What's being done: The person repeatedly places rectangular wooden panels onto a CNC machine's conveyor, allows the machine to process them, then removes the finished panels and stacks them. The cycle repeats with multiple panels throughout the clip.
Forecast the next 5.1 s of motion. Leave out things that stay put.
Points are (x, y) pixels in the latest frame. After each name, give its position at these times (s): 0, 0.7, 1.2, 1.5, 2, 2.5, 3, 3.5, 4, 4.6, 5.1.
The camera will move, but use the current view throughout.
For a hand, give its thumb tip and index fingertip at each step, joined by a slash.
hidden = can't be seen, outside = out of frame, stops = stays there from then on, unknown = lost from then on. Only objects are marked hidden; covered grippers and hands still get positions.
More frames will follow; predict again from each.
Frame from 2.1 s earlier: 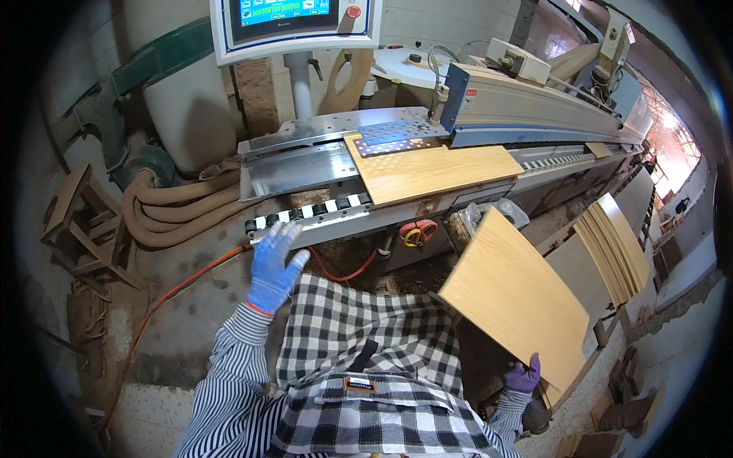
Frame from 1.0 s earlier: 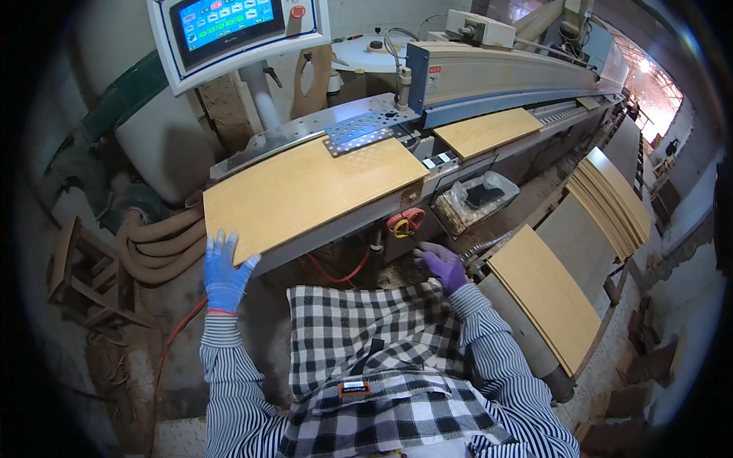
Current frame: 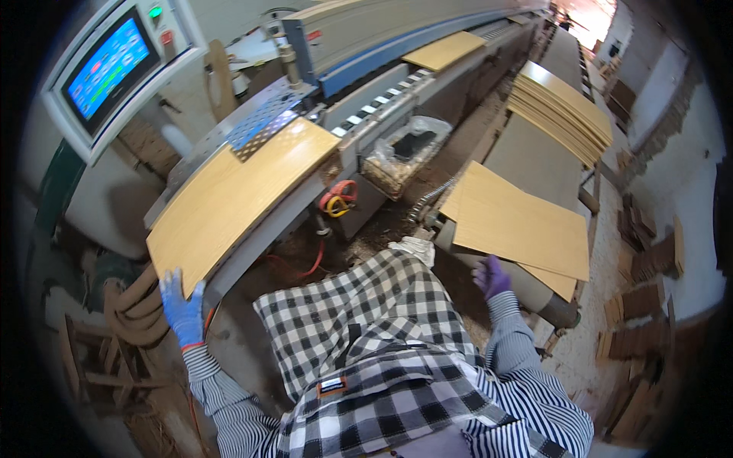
light wooden panel: (235, 204) (101, 283) (114, 267) (131, 237) (188, 195) (421, 15) stops
light wooden panel: (519, 222) (501, 232) (503, 239) (503, 235) (502, 236) (499, 242) (484, 225) (272, 238) (203, 220) (210, 208) (213, 209)
light wooden panel: (557, 279) (557, 279) (557, 279) (557, 279) (557, 279) (557, 279) (557, 279) (557, 279) (557, 279) (524, 228) (517, 229)
left hand: (198, 288)/(175, 273) (195, 298)/(176, 284) (198, 294)/(176, 280) (202, 288)/(178, 276) (217, 267)/(188, 255) (241, 247)/(217, 227) (174, 298)/(163, 294) (273, 330)/(232, 302) (210, 290)/(182, 278) (212, 279)/(185, 267) unknown
right hand: (489, 258)/(481, 259) (525, 263)/(513, 261) (526, 265)/(514, 261) (524, 266)/(513, 262) (521, 268)/(509, 264) (520, 278)/(509, 274) (542, 271)/(526, 263) (360, 249)/(357, 230) (371, 220)/(365, 210) (450, 236)/(444, 219) (500, 252)/(489, 258)

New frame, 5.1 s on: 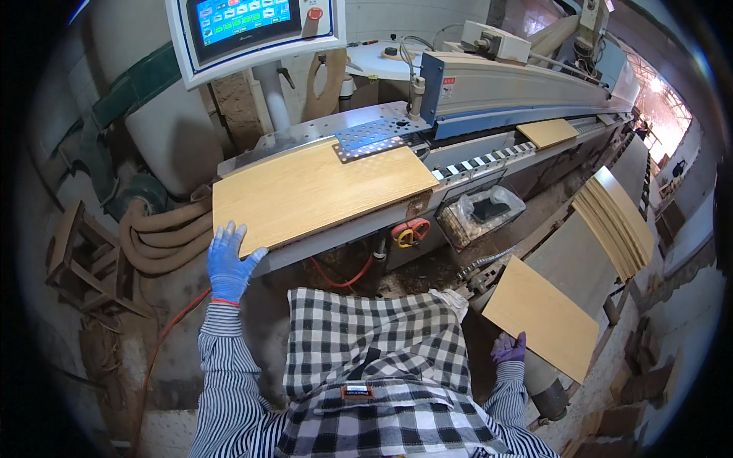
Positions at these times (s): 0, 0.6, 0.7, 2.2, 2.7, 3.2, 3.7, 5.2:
light wooden panel: (321, 194) (321, 197) (322, 196) (386, 176) (554, 122) stops
light wooden panel: (542, 316) (509, 327) (509, 327) (509, 325) (446, 258) (323, 224) (333, 194) (343, 189)
right hand: (521, 331)/(509, 334) (510, 356)/(496, 355) (512, 357)/(500, 355) (539, 362)/(530, 353) (508, 304)/(492, 296) (363, 236)/(351, 240) (462, 318)/(458, 321) (433, 311)/(423, 301)

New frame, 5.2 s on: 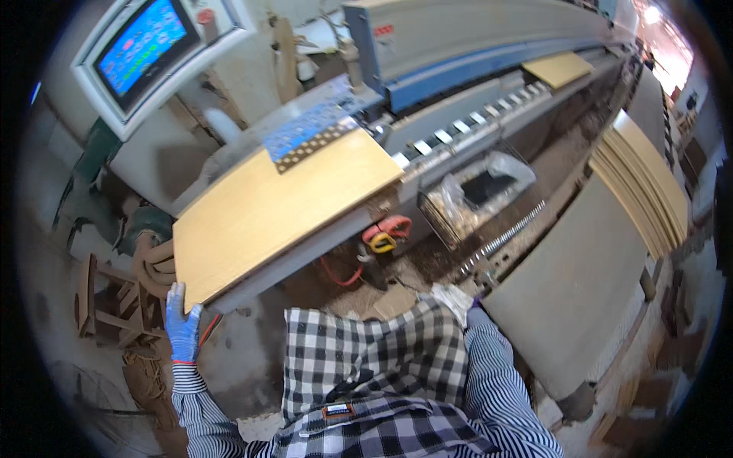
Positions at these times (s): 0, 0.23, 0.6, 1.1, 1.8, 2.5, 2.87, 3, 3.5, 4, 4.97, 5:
light wooden panel: (281, 212) (257, 218) (245, 224) (249, 225) (419, 220) hidden hidden hidden hidden hidden hidden hidden
light wooden panel: (655, 166) (655, 166) (655, 166) (655, 166) (655, 166) (655, 166) (655, 166) (655, 166) (655, 166) (655, 166) (600, 283) (600, 286)
left hand: (197, 304)/(181, 280) (199, 305)/(182, 281) (201, 302)/(184, 276) (206, 299)/(183, 271) (255, 264)/(230, 231) (248, 263)/(221, 241) (245, 261)/(220, 239) (246, 262)/(221, 238) (247, 264)/(221, 241) (258, 261)/(233, 239) (272, 260)/(246, 240) (272, 260)/(246, 240)
right hand: (447, 303)/(433, 293) (444, 303)/(434, 292) (447, 298)/(434, 291) (446, 301)/(434, 290) (460, 295)/(455, 293) (463, 297)/(458, 296) (462, 298)/(457, 298) (462, 299)/(457, 298) (461, 298)/(456, 298) (531, 312)/(539, 299) (600, 330)/(587, 325) (596, 333)/(585, 330)

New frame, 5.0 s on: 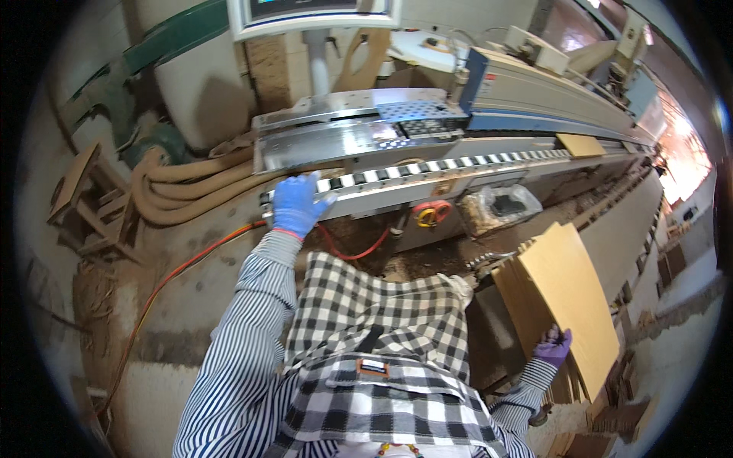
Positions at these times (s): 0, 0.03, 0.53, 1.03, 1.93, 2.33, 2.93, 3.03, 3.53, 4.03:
light wooden panel: (569, 303) (569, 304) (543, 284) (384, 199) (393, 157) (408, 153) (615, 149) stops
light wooden panel: (572, 238) (572, 238) (572, 238) (572, 238) (572, 238) (584, 299) (579, 308) (577, 309) (551, 306) (463, 226)
left hand: (335, 199)/(315, 175) (334, 199)/(316, 175) (328, 199)/(319, 170) (296, 262)/(271, 227) (268, 212)/(250, 187) (312, 202)/(293, 176) (330, 196)/(320, 175) (330, 196)/(321, 175) (329, 196)/(319, 176) (352, 267)/(338, 219)
right hand: (568, 333)/(557, 329) (566, 334)/(556, 331) (553, 346)/(547, 340) (423, 235)/(414, 229) (527, 244)/(534, 227) (532, 255)/(533, 246) (567, 317)/(554, 315) (565, 320)/(554, 318) (566, 356)/(557, 354) (495, 285)/(484, 282)

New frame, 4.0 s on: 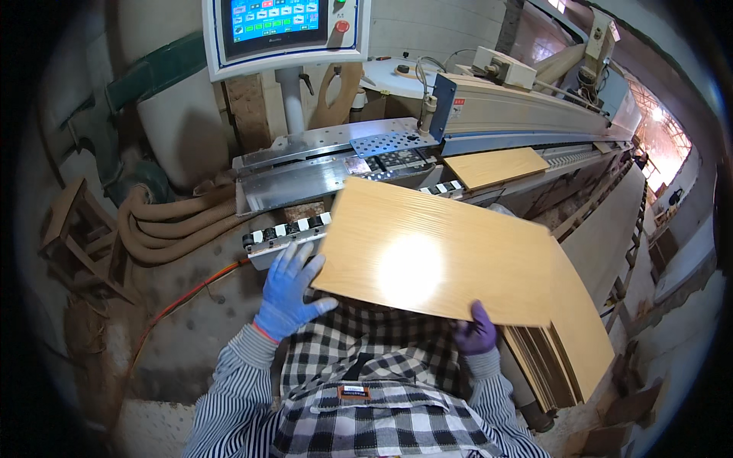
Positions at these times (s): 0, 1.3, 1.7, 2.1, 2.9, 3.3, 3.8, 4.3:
light wooden panel: (433, 254) (363, 197) (368, 198) (369, 199) (350, 195) (379, 188) (584, 155) (584, 155)
light wooden panel: (580, 315) (573, 308) (566, 311) (547, 313) (546, 318) (545, 318) (512, 291) (356, 238)
left hand: (333, 300)/(317, 255) (251, 244)/(236, 221) (251, 243)/(237, 221) (241, 247)/(229, 224) (258, 247)/(241, 224) (307, 234)/(293, 209) (297, 255)/(289, 228) (279, 309)/(251, 276)
right hand: (478, 304)/(466, 302) (500, 282)/(503, 273) (551, 328)/(538, 328) (535, 336)/(521, 333) (554, 343)/(540, 339) (562, 353)/(554, 347) (545, 345)/(535, 342) (378, 268)/(370, 267)

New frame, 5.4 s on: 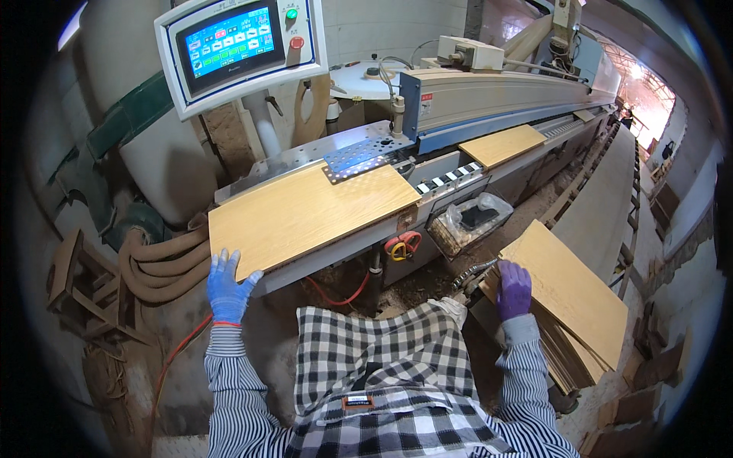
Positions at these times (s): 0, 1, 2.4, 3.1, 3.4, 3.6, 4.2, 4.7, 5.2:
light wooden panel: (309, 215) (313, 217) (337, 213) (406, 189) stops
light wooden panel: (567, 289) (557, 293) (558, 293) (555, 296) (553, 297) (536, 287) (334, 261) (309, 218) (314, 215)
light wooden panel: hidden (542, 232) (542, 232) (542, 232) (542, 232) (542, 232) (542, 232) (542, 232) (567, 286)
left hand: (258, 276)/(233, 255) (234, 285)/(220, 266) (259, 272)/(241, 252) (294, 283)/(289, 279) (251, 345)/(244, 339) (252, 350)/(244, 334) (285, 329)/(261, 302) (264, 273)/(243, 255) (265, 271)/(243, 253)
right hand: (501, 280)/(502, 263) (548, 313)/(536, 314) (561, 321)/(555, 323) (567, 332)/(558, 333) (577, 341)/(570, 341) (563, 340)/(555, 340) (386, 274)/(375, 275) (449, 259)/(452, 247) (498, 286)/(500, 269)

